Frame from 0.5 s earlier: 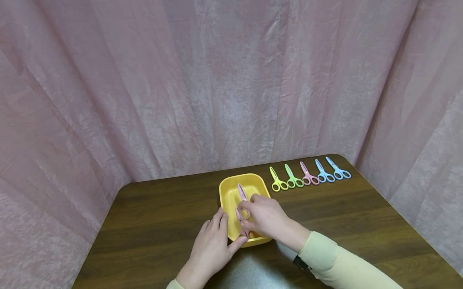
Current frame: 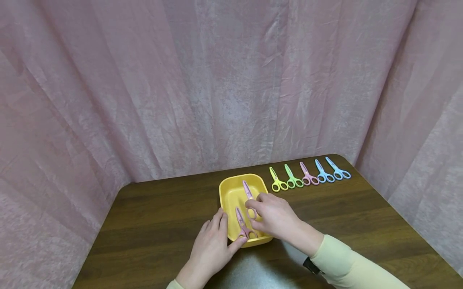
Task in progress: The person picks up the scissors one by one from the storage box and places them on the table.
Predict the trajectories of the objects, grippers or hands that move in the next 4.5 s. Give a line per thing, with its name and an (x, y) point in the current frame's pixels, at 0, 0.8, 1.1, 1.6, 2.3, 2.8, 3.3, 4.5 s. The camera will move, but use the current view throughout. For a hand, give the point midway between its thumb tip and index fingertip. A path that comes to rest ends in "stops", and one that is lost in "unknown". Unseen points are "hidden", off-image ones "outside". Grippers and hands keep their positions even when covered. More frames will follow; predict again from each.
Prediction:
pink scissors: (251, 198) (267, 195) (273, 193) (285, 195) (298, 198) (303, 203) (306, 207) (306, 212)
right hand: (248, 213) (263, 211) (269, 210) (281, 212) (294, 214) (299, 218) (304, 224) (303, 227)

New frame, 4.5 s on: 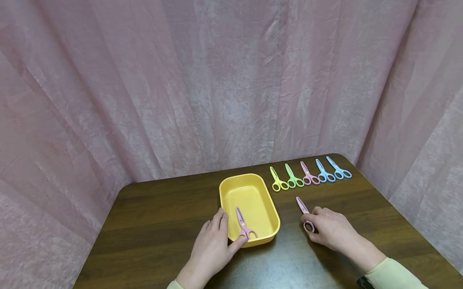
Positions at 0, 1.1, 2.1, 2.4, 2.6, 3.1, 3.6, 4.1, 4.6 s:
right hand: (304, 227) (301, 234) (304, 230) (304, 230) (304, 230) (302, 226) (288, 215) (271, 210) (253, 216)

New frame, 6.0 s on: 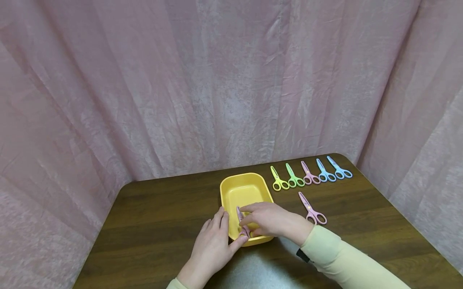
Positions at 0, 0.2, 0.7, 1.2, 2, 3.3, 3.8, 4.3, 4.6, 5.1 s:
pink scissors: (244, 225) (244, 225) (245, 224) (244, 220) (245, 214) (246, 210) stops
right hand: (245, 231) (245, 233) (244, 233) (246, 227) (243, 221) stops

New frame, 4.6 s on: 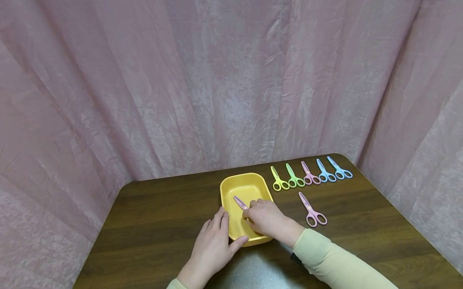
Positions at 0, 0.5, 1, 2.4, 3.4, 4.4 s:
pink scissors: (247, 210) (247, 209) (248, 205) (279, 195) (294, 201) (290, 215)
right hand: (246, 219) (247, 220) (247, 218) (275, 209) (290, 216) (287, 226)

